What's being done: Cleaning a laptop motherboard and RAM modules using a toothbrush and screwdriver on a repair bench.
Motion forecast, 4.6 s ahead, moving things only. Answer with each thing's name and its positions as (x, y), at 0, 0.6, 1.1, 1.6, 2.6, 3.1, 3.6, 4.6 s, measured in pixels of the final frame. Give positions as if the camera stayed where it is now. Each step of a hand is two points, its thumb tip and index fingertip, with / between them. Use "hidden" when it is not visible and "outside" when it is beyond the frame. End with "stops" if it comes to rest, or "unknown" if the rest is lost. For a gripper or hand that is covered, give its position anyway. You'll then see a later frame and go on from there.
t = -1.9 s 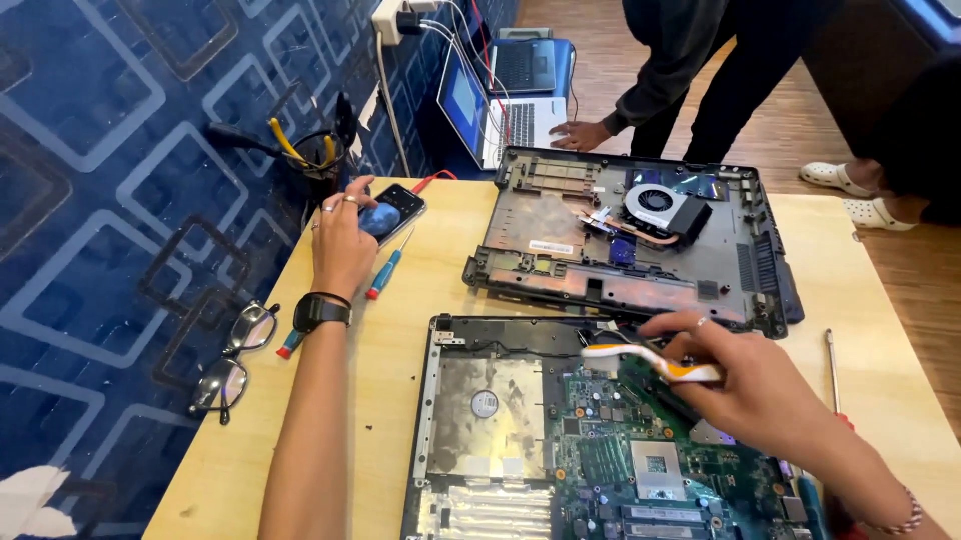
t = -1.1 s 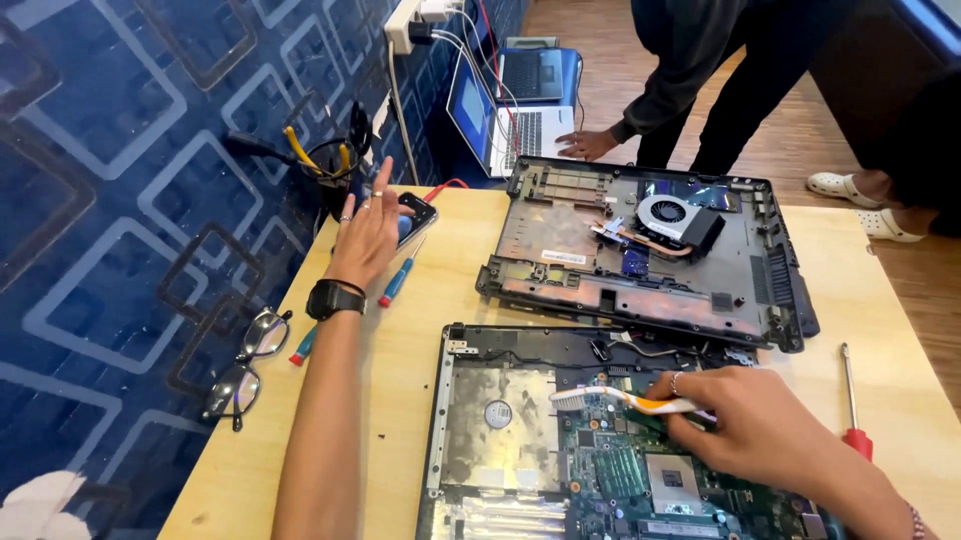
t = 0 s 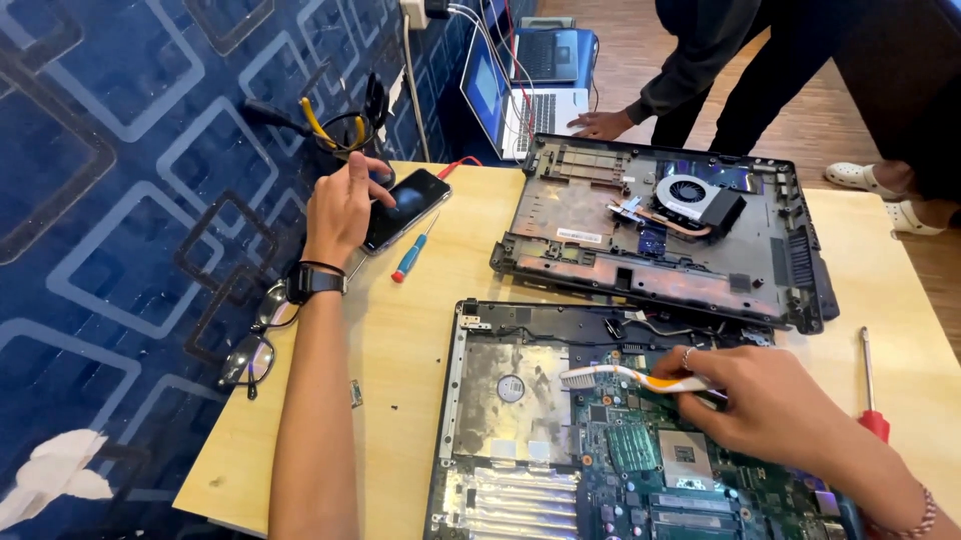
orange and white toothbrush: (655, 382) (654, 379) (656, 378) (654, 378) (654, 377) (669, 287) (635, 257) (702, 309)
green RAM module: hidden hidden hidden hidden hidden (662, 323) (620, 294) (608, 326)
left hand: (357, 151)/(392, 175) (388, 157)/(400, 155) (394, 166)/(406, 157) (398, 170)/(406, 154) (331, 139)/(344, 115) (597, 318)/(599, 312) (608, 307)/(610, 316) (583, 318)/(584, 342)
right hand: (683, 394)/(658, 378) (683, 393)/(656, 379) (686, 396)/(663, 376) (682, 394)/(657, 377) (683, 394)/(656, 377) (672, 329)/(663, 293) (636, 291)/(637, 276) (720, 331)/(710, 316)

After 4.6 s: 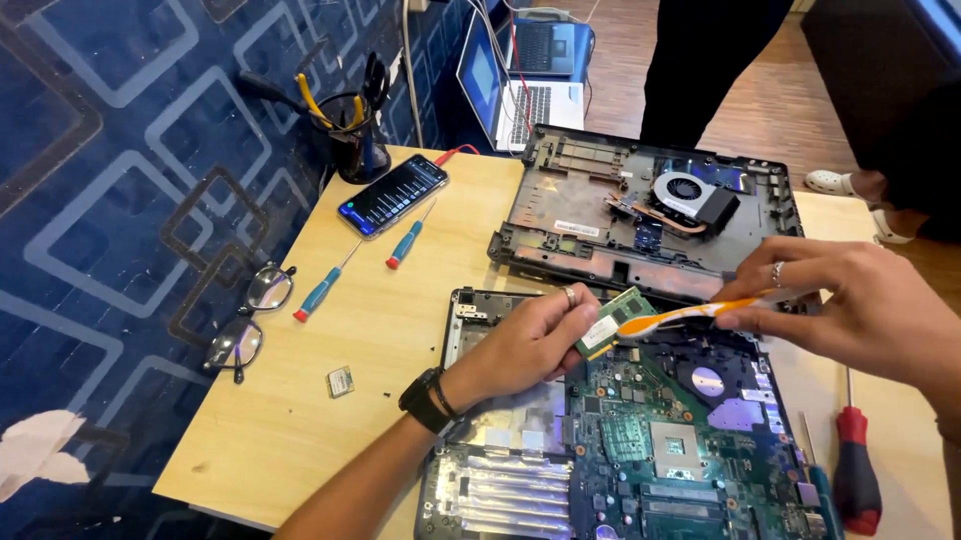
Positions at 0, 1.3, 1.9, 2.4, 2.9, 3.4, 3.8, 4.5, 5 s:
orange and white toothbrush: (706, 309) (678, 354) (713, 351) (684, 353) (733, 334) (797, 319) (767, 294) (772, 265) (840, 238)
green RAM module: (616, 322) (653, 363) (641, 362) (633, 363) (642, 375) (639, 359) (637, 353) (678, 308) (726, 285)
left hand: (591, 313)/(591, 338) (623, 342)/(612, 373) (620, 343)/(607, 371) (618, 348)/(601, 379) (626, 356)/(604, 387) (620, 344)/(611, 378) (615, 341)/(597, 371) (567, 280)/(576, 286) (455, 182)/(416, 168)
right hand: (723, 331)/(712, 316) (702, 361)/(696, 336) (743, 356)/(731, 322) (714, 362)/(705, 334) (754, 348)/(744, 314) (818, 329)/(814, 301) (779, 317)/(778, 281) (715, 290)/(726, 287) (766, 261)/(781, 275)

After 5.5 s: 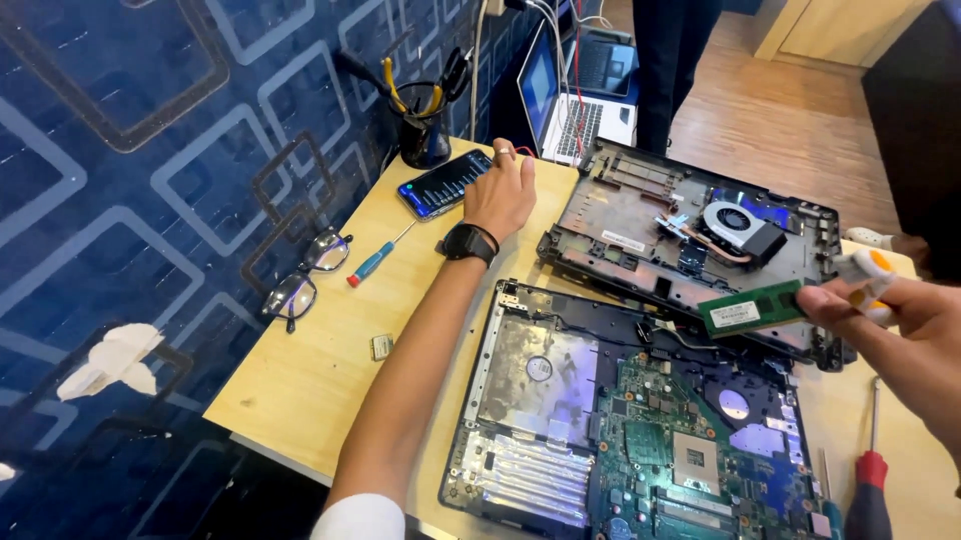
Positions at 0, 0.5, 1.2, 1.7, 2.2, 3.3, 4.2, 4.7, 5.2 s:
orange and white toothbrush: (871, 285) outside outside (960, 283) (951, 283) (806, 319) (820, 316) (847, 314) (783, 299)
green RAM module: (754, 309) (809, 291) (819, 286) (809, 300) (806, 299) (730, 340) (738, 336) (746, 326) (707, 321)
left hand: (527, 160)/(504, 152) (435, 144)/(436, 148) (434, 162)/(440, 167) (449, 170)/(466, 179) (440, 168)/(439, 163) (472, 177)/(475, 164) (441, 220)/(422, 156) (475, 175)/(449, 123) (684, 332)/(685, 333)
right hand: (800, 293)/(811, 304) (865, 276)/(877, 296) (884, 271)/(891, 294) (871, 284)/(878, 291) (862, 287)/(874, 287) (781, 331)/(792, 344) (803, 328)/(799, 340) (817, 328)/(802, 325) (752, 303)/(765, 329)

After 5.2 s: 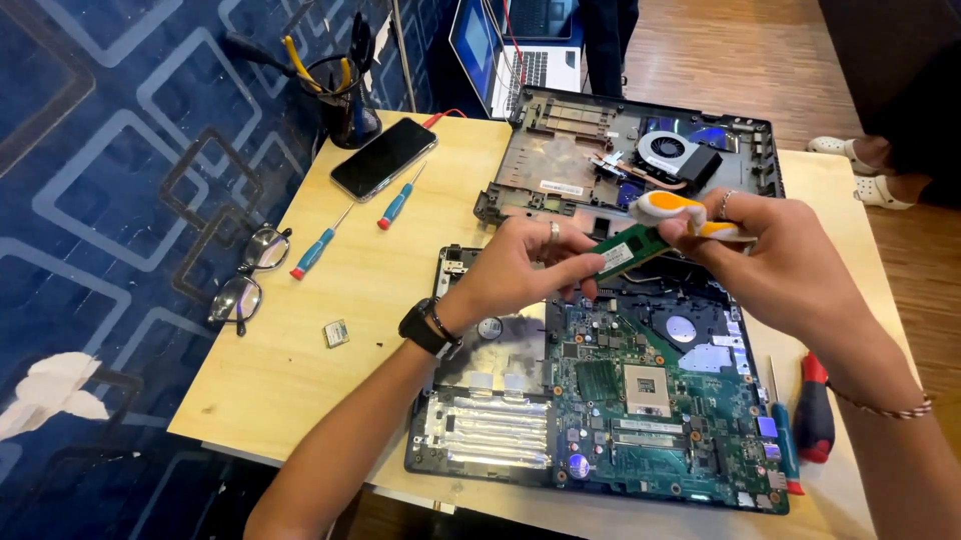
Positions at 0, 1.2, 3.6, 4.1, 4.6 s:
orange and white toothbrush: (694, 218) (698, 270) hidden hidden (646, 268)
left hand: (601, 266)/(607, 267) (593, 256)/(600, 263) (468, 348)/(458, 350) (521, 304)/(503, 306) unknown
right hand: (664, 226)/(683, 250) (699, 266)/(715, 248) (712, 315)/(697, 300) (713, 313)/(691, 309) (666, 293)/(660, 272)

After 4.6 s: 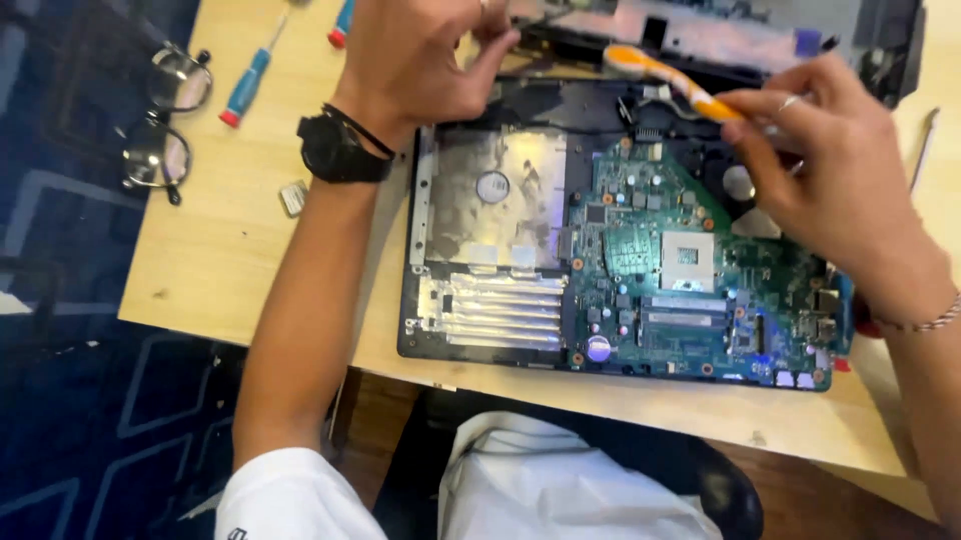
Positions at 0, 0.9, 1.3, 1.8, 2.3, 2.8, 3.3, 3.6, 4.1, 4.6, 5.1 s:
orange and white toothbrush: (703, 99) (622, 166) (629, 168) (595, 179) (623, 164) stops
right hand: (731, 134)/(728, 102) (654, 193)/(641, 159) (642, 187)/(643, 172) (637, 194)/(623, 163) (619, 322)/(610, 284) (610, 368)/(601, 346) (611, 365)/(603, 338) (605, 356)/(613, 347) (605, 379)/(589, 332) (584, 349)/(595, 331) (605, 356)/(614, 330)

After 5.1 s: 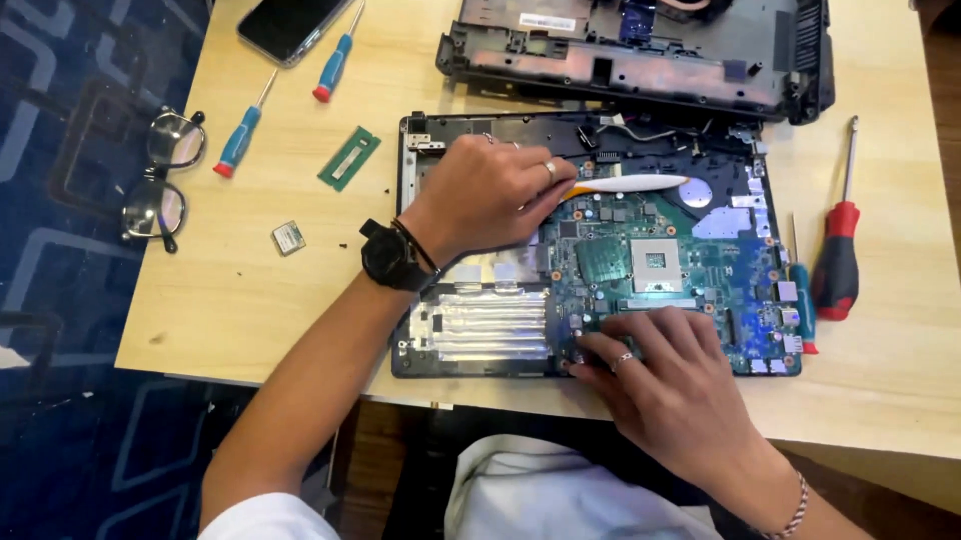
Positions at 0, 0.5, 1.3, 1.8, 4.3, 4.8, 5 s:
left hand: (572, 187)/(568, 179) (572, 190)/(565, 187) (572, 186)/(565, 182) (569, 179)/(562, 176) (551, 169)/(541, 167) (537, 150)/(526, 150) (548, 165)/(530, 167)
right hand: (579, 368)/(584, 343) (571, 366)/(594, 347) (580, 376)/(604, 358) (569, 372)/(569, 350) outside outside outside

